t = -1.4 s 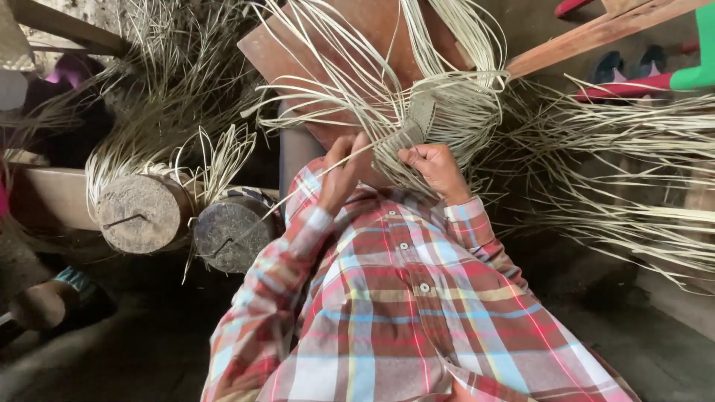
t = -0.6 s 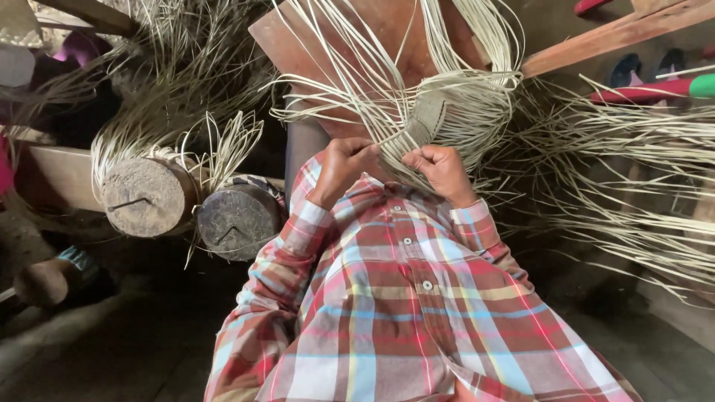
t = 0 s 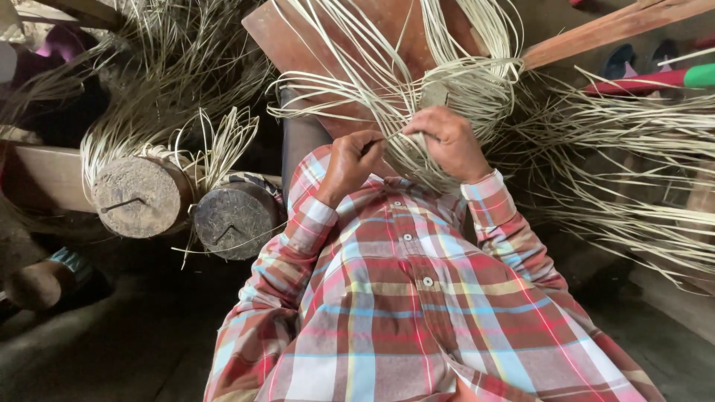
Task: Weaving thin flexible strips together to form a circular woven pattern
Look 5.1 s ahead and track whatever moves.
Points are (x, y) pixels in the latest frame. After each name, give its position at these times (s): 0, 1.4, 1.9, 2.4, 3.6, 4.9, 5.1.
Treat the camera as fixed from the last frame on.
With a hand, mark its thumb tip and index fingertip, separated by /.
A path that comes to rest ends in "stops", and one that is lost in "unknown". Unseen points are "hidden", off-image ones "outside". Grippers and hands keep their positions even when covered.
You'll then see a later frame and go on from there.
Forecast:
left hand: (382, 146)/(388, 140) (388, 142)/(393, 135) (371, 135)/(370, 138) (389, 139)/(387, 136) (395, 137)/(399, 137) (403, 140)/(402, 133) (395, 133)/(396, 128)
right hand: (420, 128)/(404, 131) (398, 152)/(400, 147) (398, 156)/(393, 142) (393, 135)/(389, 125) (386, 129)/(391, 112) (402, 130)/(404, 123) (403, 136)/(403, 135)

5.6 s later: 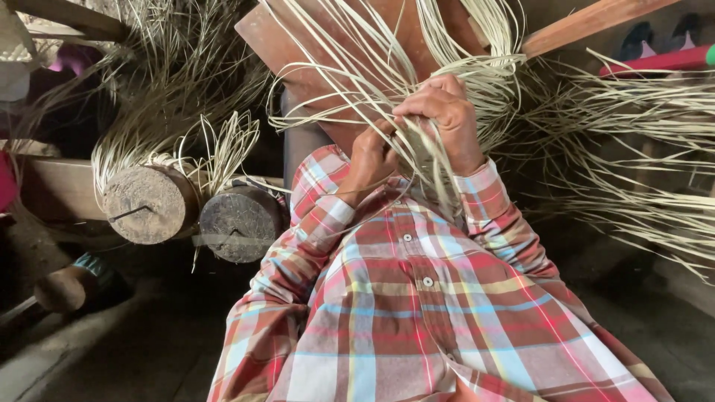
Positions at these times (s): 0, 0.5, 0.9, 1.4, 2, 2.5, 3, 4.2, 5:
left hand: (404, 137)/(402, 128) (403, 132)/(408, 136) (402, 150)/(407, 134) (401, 133)/(407, 123) (406, 141)/(405, 129) (406, 132)/(411, 132) (412, 132)/(416, 134) (422, 137)/(413, 122) (416, 124)/(408, 115)
right hand: (394, 118)/(395, 110) (411, 135)/(410, 136) (411, 118)/(402, 123) (415, 127)/(415, 127) (413, 111)/(407, 99) (417, 134)/(416, 133) (404, 113)/(403, 110) (406, 156)/(409, 143) (483, 140)/(540, 118)

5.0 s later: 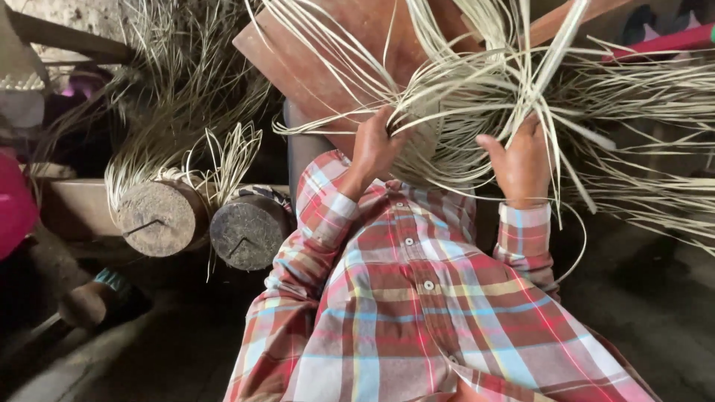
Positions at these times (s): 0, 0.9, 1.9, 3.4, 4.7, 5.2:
left hand: (410, 128)/(403, 120) (403, 133)/(401, 117) outside/(260, 5) (385, 112)/(386, 118) (376, 127)/(378, 140) (390, 138)/(380, 147)
right hand: (479, 139)/(535, 115) (387, 186)/(395, 154) (413, 182)/(438, 189) (395, 108)/(388, 103) (442, 117)/(454, 122) (423, 148)/(455, 164)

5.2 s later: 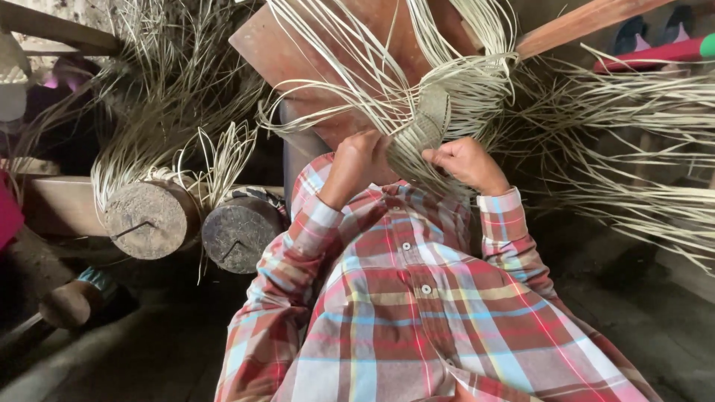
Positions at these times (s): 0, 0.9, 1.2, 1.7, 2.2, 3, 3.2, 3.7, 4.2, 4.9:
left hand: (392, 143)/(381, 150) (403, 148)/(404, 145) (398, 146)/(398, 141) (395, 149)/(397, 142) (403, 147)/(405, 142) (394, 143)/(397, 138) (371, 146)/(377, 136) (371, 150)/(378, 144) (370, 148)/(370, 149) (378, 152)/(387, 146)
right hand: (425, 153)/(456, 171) (424, 134)/(429, 148) (441, 124)/(441, 105) (434, 138)/(415, 130) (411, 136)/(406, 146) (406, 153)/(407, 149) (391, 148)/(385, 148) (390, 161)/(388, 157) (385, 158)/(384, 154) (378, 140)/(383, 133)

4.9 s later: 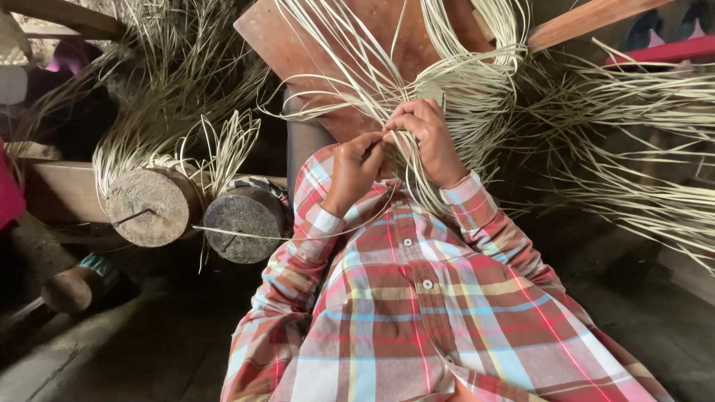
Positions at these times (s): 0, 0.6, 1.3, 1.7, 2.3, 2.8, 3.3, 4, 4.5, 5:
circular woven straw piece with long loose strands: (421, 116) (426, 117) (429, 117) (433, 117) stops
left hand: (383, 145)/(392, 140) (391, 137)/(396, 139) (393, 139)/(400, 139) (406, 148)/(406, 141) (398, 139)/(396, 134) (406, 144)/(407, 133) (408, 145)/(414, 136) (399, 143)/(400, 134) (403, 151)/(410, 139) (413, 143)/(416, 141)
right hand: (384, 133)/(389, 126) (405, 132)/(398, 134) (405, 139)/(409, 140) (400, 124)/(404, 123) (411, 142)/(411, 144) (408, 136)/(411, 123) (409, 134)/(404, 119) (417, 145)/(408, 149) (415, 133)/(413, 128) (427, 132)/(423, 132)

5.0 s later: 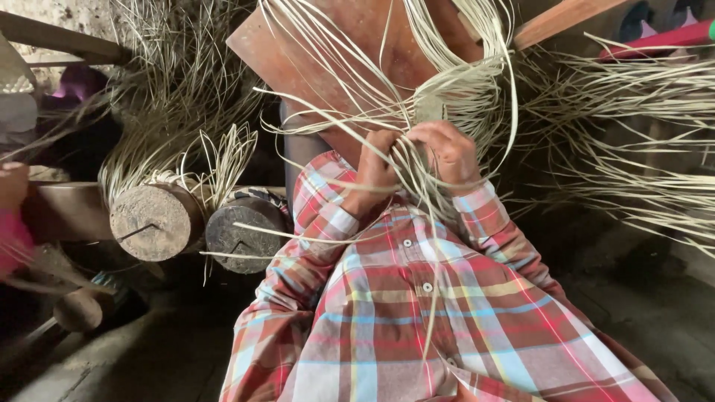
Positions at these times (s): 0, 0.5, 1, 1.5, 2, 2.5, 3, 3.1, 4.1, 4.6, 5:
left hand: (407, 146)/(410, 143) (405, 155)/(409, 142) (416, 150)/(417, 144) (418, 145)/(420, 138) (417, 152)/(418, 136) (411, 137)/(408, 138) (402, 119)/(398, 115) (406, 123)/(402, 115) (340, 101)/(334, 107) (391, 129)/(392, 138) (390, 134)/(391, 141)
right hand: (419, 133)/(415, 133) (408, 137)/(404, 131) (426, 132)/(416, 137) (418, 131)/(415, 130) (411, 131)/(413, 129) (410, 154)/(412, 152) (383, 160)/(402, 120) (391, 151)/(407, 126) (421, 159)/(430, 156) (486, 183)/(531, 151) (433, 138)/(425, 170)

